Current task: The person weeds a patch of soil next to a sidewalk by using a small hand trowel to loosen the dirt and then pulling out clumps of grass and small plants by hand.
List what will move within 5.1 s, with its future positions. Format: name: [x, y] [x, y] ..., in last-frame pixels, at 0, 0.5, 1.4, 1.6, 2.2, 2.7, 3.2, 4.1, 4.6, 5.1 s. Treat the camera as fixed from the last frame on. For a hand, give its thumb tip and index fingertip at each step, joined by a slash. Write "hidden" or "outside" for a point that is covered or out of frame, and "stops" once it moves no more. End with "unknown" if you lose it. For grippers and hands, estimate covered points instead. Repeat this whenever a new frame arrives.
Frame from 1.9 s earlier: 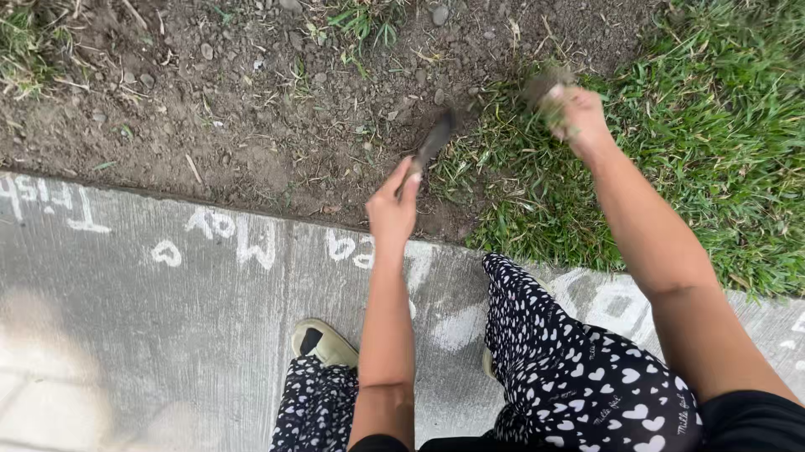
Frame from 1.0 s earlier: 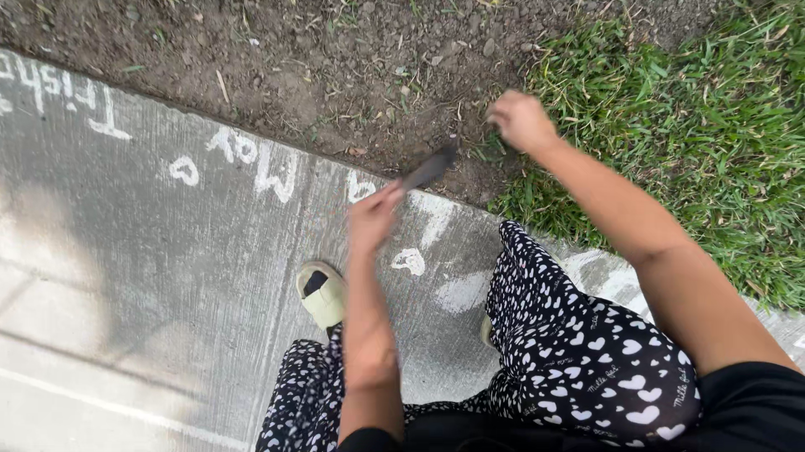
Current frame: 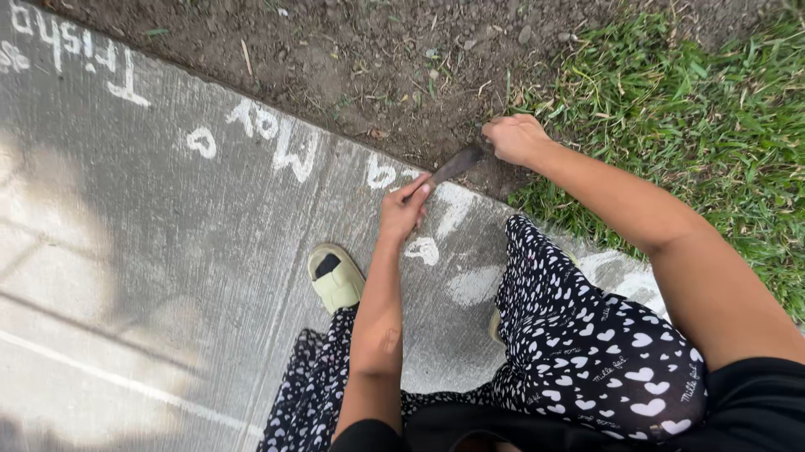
small metal hand trowel: [449, 169] [455, 162] [425, 155] [430, 155] [397, 165] [446, 159] [411, 164] [434, 137] [434, 130] [434, 123]
small tuft of grass: hidden hidden hidden [509, 107] [580, 88] hidden hidden hidden hidden hidden
left hand: [427, 186]/[426, 174] [434, 169]/[434, 161] [404, 183]/[397, 168] [421, 181]/[411, 165] [360, 193]/[361, 180] [422, 180]/[419, 171] [392, 189]/[382, 176] [423, 141]/[413, 137] [447, 132]/[439, 129] [424, 116]/[416, 112]
right hand: [501, 143]/[492, 138] [498, 125]/[501, 121] [496, 139]/[490, 115] [487, 143]/[500, 123] [585, 86]/[605, 96] [496, 155]/[488, 133] [504, 143]/[496, 136] [509, 172]/[497, 162] [486, 139]/[484, 125] [528, 149]/[514, 142]

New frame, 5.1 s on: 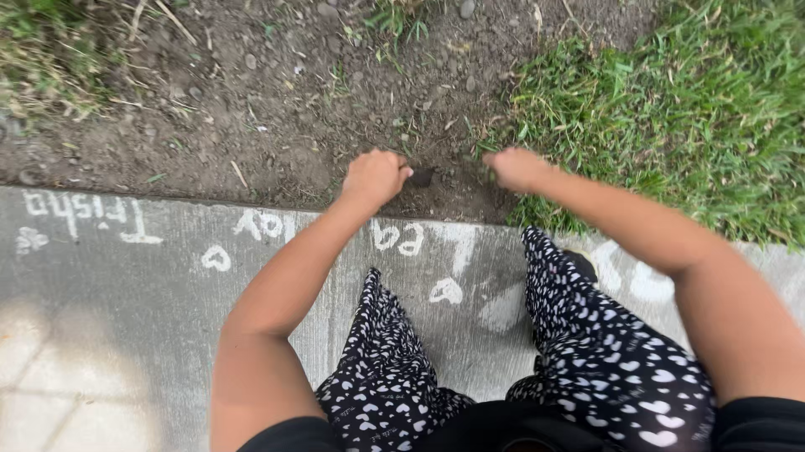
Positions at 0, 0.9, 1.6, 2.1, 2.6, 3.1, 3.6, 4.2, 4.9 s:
small metal hand trowel: [420, 177] [430, 135] [435, 142] [436, 145] [410, 151] [450, 122] [440, 144] [441, 142] [412, 123]
left hand: [410, 174]/[401, 172] [415, 132]/[415, 118] [414, 140]/[420, 140] [416, 142]/[419, 135] [375, 158]/[379, 145] [427, 127]/[430, 114] [412, 145]/[417, 139] [418, 140]/[422, 137] [381, 135]/[380, 122]
right hand: [507, 172]/[493, 170] [488, 139]/[491, 131] [498, 135]/[500, 129] [480, 156]/[507, 143] [493, 141]/[497, 143] [507, 138]/[509, 143] [505, 135]/[504, 135] [477, 159]/[488, 141] [453, 195]/[470, 193]

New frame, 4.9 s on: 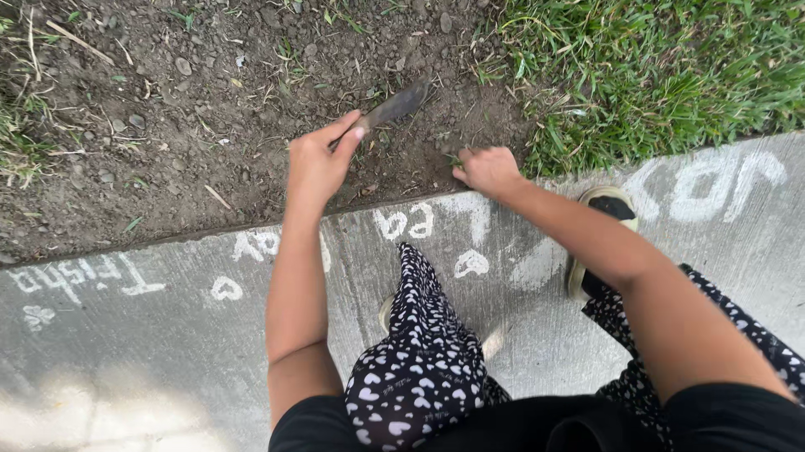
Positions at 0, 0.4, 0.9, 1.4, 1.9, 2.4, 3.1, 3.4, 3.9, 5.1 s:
small metal hand trowel: [387, 110] [421, 98] [399, 119] [412, 117] [416, 118] [420, 117] [437, 121] [461, 109] [558, 11] [556, 28]
handful of grass and weeds: hidden hidden hidden hidden [519, 143] outside hidden hidden hidden hidden
left hand: [356, 136]/[351, 118] [397, 106]/[400, 97] [377, 136]/[372, 121] [395, 134]/[391, 117] [399, 137]/[395, 121] [407, 136]/[404, 120] [411, 169]/[425, 133] [449, 142]/[442, 118] [540, 49]/[528, 36] [539, 81]/[523, 67]
right hand: [452, 170]/[470, 162] [480, 109]/[477, 83] [499, 118]/[491, 104] [465, 124]/[492, 118] [505, 157]/[522, 149] outside [621, 82]/[614, 65] [574, 75]/[566, 53] outside outside

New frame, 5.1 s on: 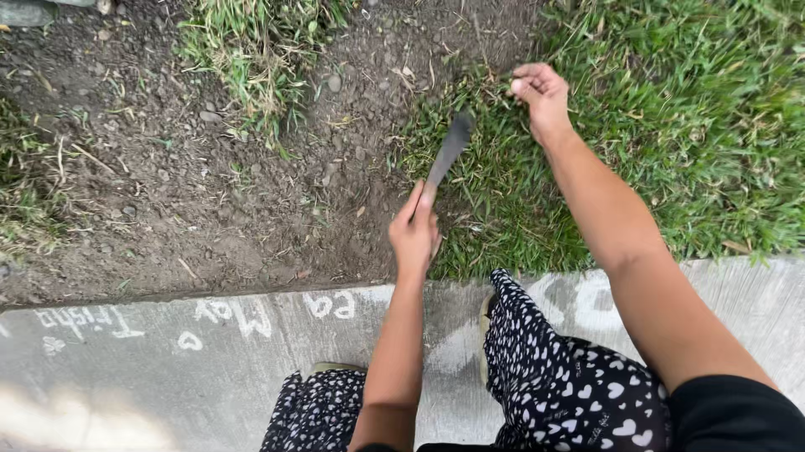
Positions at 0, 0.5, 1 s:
small metal hand trowel: [445, 156] [456, 167] [428, 167]
left hand: [427, 200]/[420, 183] [433, 203]/[428, 185] [409, 209]/[402, 189]
right hand: [516, 78]/[520, 66] [538, 69]/[537, 61] [492, 103]/[483, 44]

